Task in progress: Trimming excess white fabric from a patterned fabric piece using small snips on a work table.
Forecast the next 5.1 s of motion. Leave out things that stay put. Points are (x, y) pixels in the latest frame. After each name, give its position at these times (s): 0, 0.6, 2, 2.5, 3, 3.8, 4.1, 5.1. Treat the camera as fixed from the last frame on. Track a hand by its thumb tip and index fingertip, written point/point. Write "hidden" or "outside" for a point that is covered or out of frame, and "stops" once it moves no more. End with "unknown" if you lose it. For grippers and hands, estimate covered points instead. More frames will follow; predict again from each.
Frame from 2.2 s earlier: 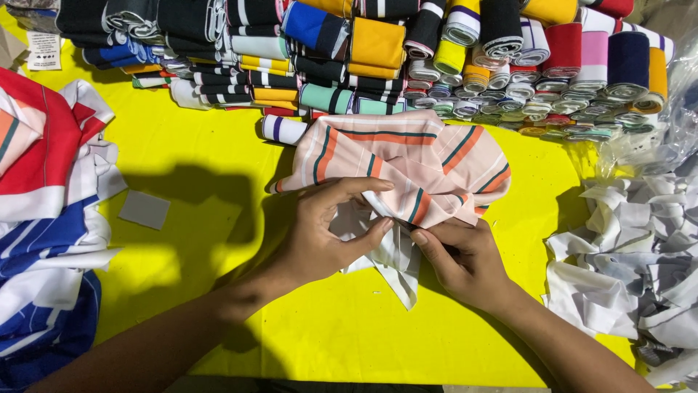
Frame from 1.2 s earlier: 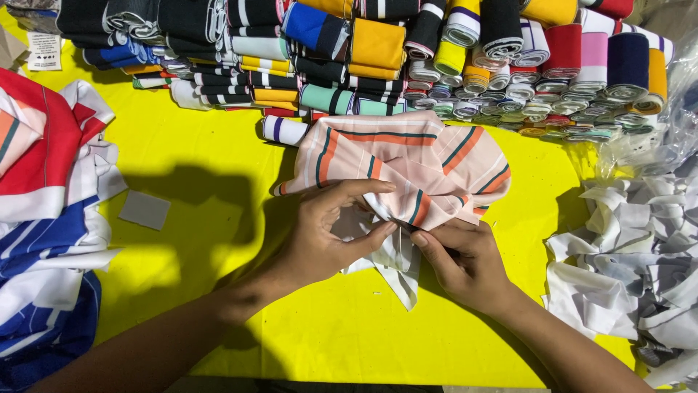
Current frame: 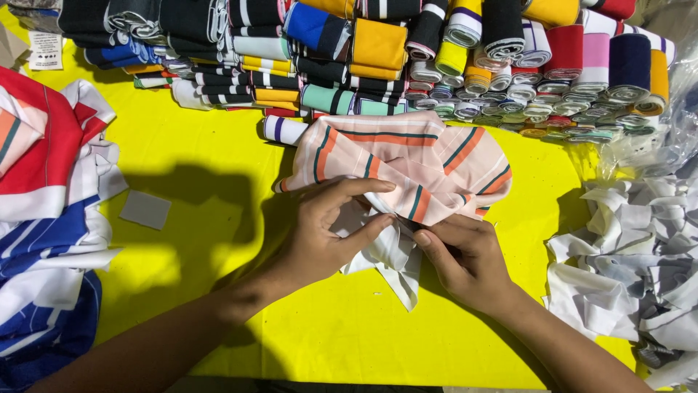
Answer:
pink striped fabric with white edging: (406, 175) (409, 176) (410, 177) (410, 178) (410, 177) (411, 173) (410, 172) (422, 181)
small red-handled thread snips: (409, 225) (403, 227) (402, 229) (403, 229) (406, 227) (426, 215) (416, 220) (430, 231)
left hand: (387, 221)/(390, 188) (388, 229)/(396, 189) (390, 235)/(401, 204) (393, 236)/(405, 205) (395, 236)/(411, 200) (384, 213)/(397, 151) (386, 214)/(378, 156) (394, 261)/(413, 233)
right hand: (421, 228)/(429, 259) (417, 233)/(430, 268) (418, 234)/(423, 268) (418, 233)/(421, 265) (419, 232)/(421, 259) (438, 220)/(426, 258) (426, 228)/(423, 264) (402, 238)/(395, 202)

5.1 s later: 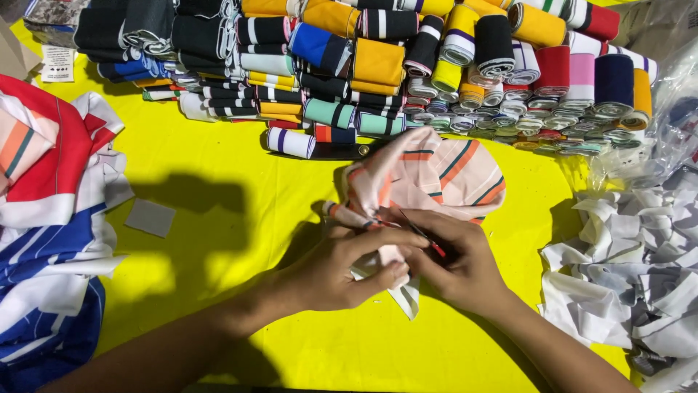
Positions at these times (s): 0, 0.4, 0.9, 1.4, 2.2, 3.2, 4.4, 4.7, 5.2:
small red-handled thread snips: (428, 240) (450, 234) (449, 227) (437, 237) (484, 209) (485, 207) (401, 236) stops
left hand: (393, 269)/(412, 242) (398, 244)/(383, 167) (393, 230)/(366, 175) (394, 239)/(378, 185) (379, 232)/(354, 173) (389, 229)/(395, 192) (385, 232)/(387, 186) (388, 243)/(391, 183) (393, 248)/(392, 187)
right hand: (401, 247)/(393, 212) (422, 223)/(420, 211) (414, 224)/(418, 201) (411, 237)/(413, 224) (463, 204)/(454, 204) (486, 215)/(460, 216) (410, 245)/(388, 218) (413, 243)/(394, 251) (408, 250)/(394, 243)

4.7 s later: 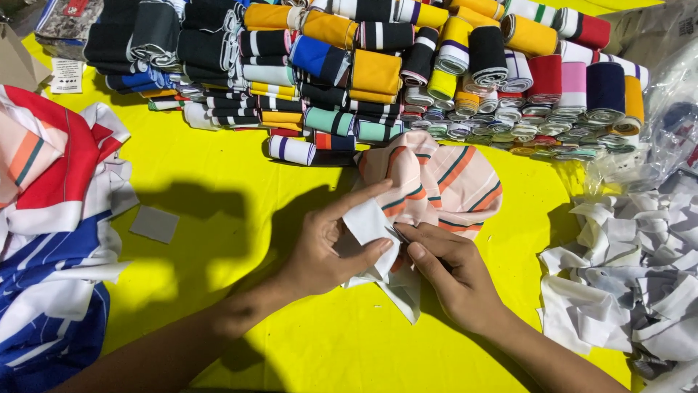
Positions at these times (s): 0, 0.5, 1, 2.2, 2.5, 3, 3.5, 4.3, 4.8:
left hand: (387, 246)/(390, 188) (392, 251)/(390, 192) (391, 252)/(390, 192) (394, 258)/(397, 201) (395, 259)/(399, 204) (399, 265)/(403, 208) (401, 265)/(408, 213) (389, 250)/(393, 207) (391, 254)/(401, 213)
right hand: (412, 246)/(393, 254) (407, 252)/(394, 247) (405, 253)/(392, 246) (407, 252)/(400, 263) (408, 253)/(391, 245) (409, 253)/(396, 258) (409, 256)/(400, 267) (408, 254)/(402, 267) (408, 256)/(406, 273)

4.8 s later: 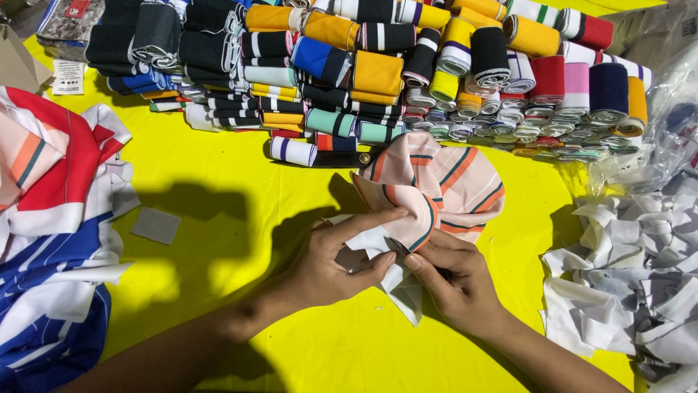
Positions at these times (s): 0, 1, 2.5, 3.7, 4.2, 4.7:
left hand: (393, 255)/(403, 213) (384, 238)/(387, 204) (389, 265)/(402, 213) (388, 261)/(402, 210) (391, 264)/(405, 213) (396, 274)/(407, 206)
right hand: (409, 257)/(407, 273) (409, 254)/(436, 279) (411, 257)/(418, 283) (407, 260)/(412, 277) (405, 264)/(398, 274) (408, 260)/(403, 275)

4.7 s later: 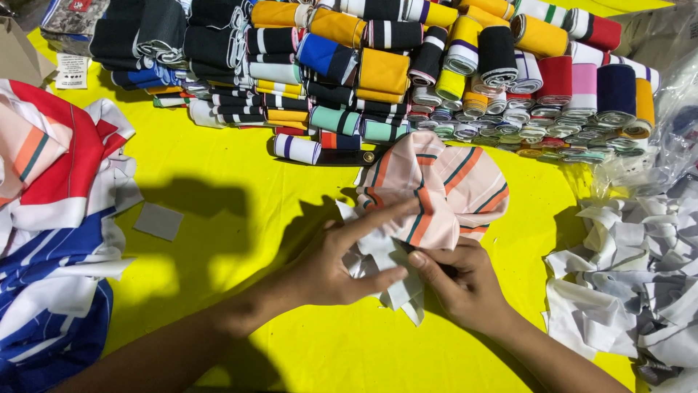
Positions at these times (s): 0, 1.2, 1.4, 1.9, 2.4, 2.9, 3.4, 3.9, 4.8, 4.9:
left hand: (401, 273)/(412, 205) (392, 245)/(395, 202) (391, 246)/(398, 205) (392, 248)/(401, 206) (392, 249)/(399, 205) (392, 250)/(399, 206) (391, 250)/(399, 204) (391, 251)/(401, 208) stops
right hand: (412, 259)/(407, 275) (412, 255)/(399, 255) (414, 254)/(423, 279) (410, 256)/(410, 275) (409, 257)/(413, 278) (409, 258)/(402, 269) (409, 259)/(399, 266) (407, 260)/(405, 275) stops

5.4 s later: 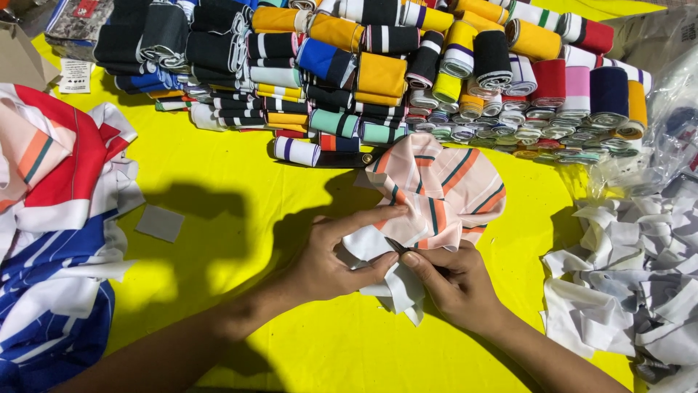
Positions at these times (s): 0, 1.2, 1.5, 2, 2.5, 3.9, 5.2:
small red-handled thread snips: (401, 249) (406, 238) (408, 241) (405, 252) (399, 253) (394, 259) (386, 264)
left hand: (395, 258)/(400, 211) (384, 236)/(400, 193) (386, 234)/(400, 190) (382, 250)/(407, 208) (381, 255)/(404, 218) (384, 262)/(410, 224) (381, 266)/(412, 225)
right hand: (407, 258)/(412, 287) (418, 246)/(411, 266) (423, 248)/(420, 268) (415, 259)/(416, 275) (416, 260)/(416, 275) (412, 268)/(399, 267) (399, 267)/(402, 281)

